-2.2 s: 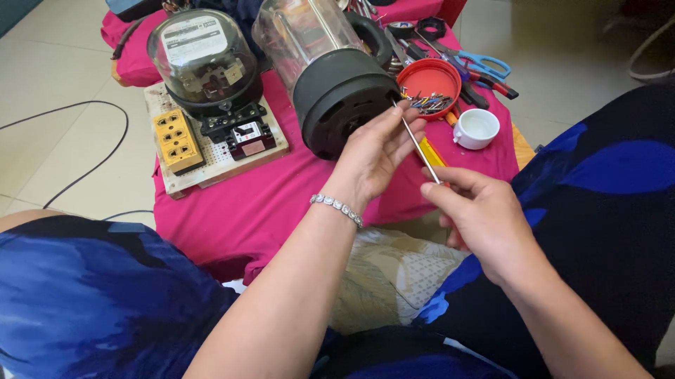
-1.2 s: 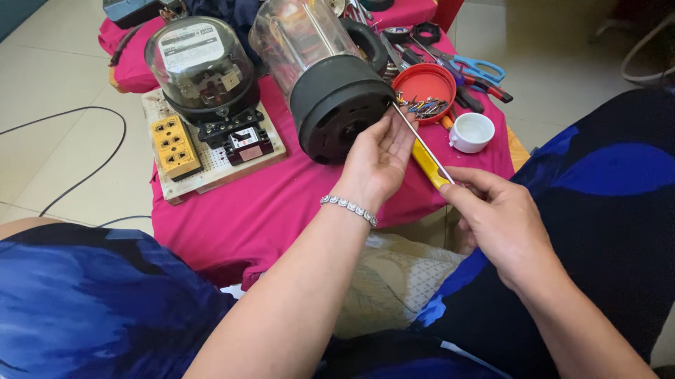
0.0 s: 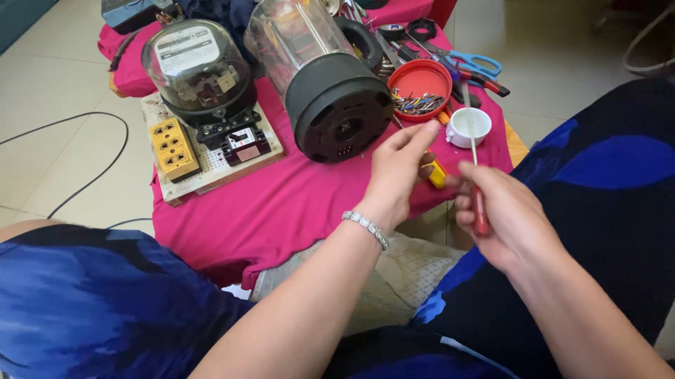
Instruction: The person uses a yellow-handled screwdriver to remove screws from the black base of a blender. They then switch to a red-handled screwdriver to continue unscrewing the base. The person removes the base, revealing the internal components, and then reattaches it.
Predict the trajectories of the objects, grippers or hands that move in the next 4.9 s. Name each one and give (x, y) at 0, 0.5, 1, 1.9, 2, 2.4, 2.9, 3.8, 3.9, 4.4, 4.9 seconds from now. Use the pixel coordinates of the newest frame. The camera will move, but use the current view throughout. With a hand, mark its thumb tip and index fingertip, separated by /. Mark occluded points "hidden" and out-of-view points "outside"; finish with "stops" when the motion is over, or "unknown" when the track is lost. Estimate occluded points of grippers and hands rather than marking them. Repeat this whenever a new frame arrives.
clear blender jar with black base: (321, 76) (321, 76) (321, 76) (308, 70) (309, 69) (315, 56) (320, 45) (319, 34) stops
red-handled screwdriver: (476, 174) (447, 142) (454, 50) (412, 86) (407, 81) (408, 74) (411, 61) (406, 74) stops
left hand: (431, 128)/(435, 132) (419, 124)/(417, 122) (374, 142)/(371, 126) (314, 99)/(261, 86) (296, 85)/(258, 81) (282, 68)/(279, 73) (282, 61)/(286, 61) (280, 49)/(286, 55) (281, 50)/(285, 55) (283, 51)/(287, 59) (277, 52)/(284, 56)
right hand: (467, 164)/(458, 174) (424, 130)/(432, 137) (437, 73)/(449, 62) (395, 104)/(400, 90) (392, 96)/(395, 75) (391, 87)/(395, 64) (391, 68)/(400, 45) (385, 89)/(391, 66) (382, 90)/(391, 69) (383, 97)/(392, 73) (384, 98)/(390, 74)

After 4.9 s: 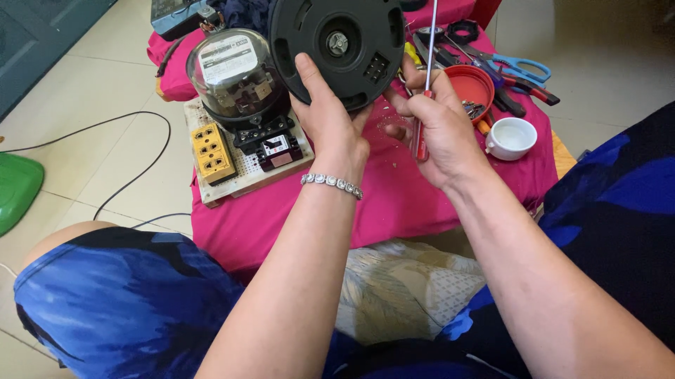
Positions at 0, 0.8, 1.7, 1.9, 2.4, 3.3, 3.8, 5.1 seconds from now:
clear blender jar with black base: (337, 44) (334, 45) (333, 46) (331, 52) (343, 89) (341, 97) (335, 93) (354, 111)
red-handled screwdriver: (428, 85) (425, 86) (425, 88) (431, 86) (431, 110) (418, 133) (417, 139) (459, 139)
left hand: (296, 61)/(305, 63) (291, 62)/(303, 64) (292, 62)/(301, 64) (289, 69)/(299, 69) (317, 136)/(301, 144) (319, 111)/(324, 133) (317, 142)/(303, 126) (332, 180)/(299, 116)
right hand: (406, 105)/(412, 80) (402, 102)/(408, 82) (406, 105)/(410, 85) (407, 105)/(415, 84) (412, 136)/(417, 113) (398, 101)/(395, 121) (397, 138)/(400, 117) (445, 110)/(449, 87)

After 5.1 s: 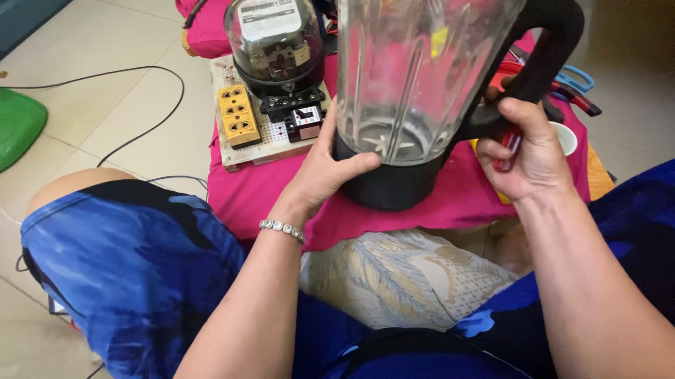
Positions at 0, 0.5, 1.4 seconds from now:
clear blender jar with black base: (411, 95) (410, 87) (437, 87)
red-handled screwdriver: (514, 139) (547, 93) (574, 96)
left hand: (377, 164)/(347, 93) (374, 165)/(351, 96) (469, 90)/(378, 10)
right hand: (506, 107)/(511, 84) (513, 112)/(518, 74) (517, 117)/(517, 82)

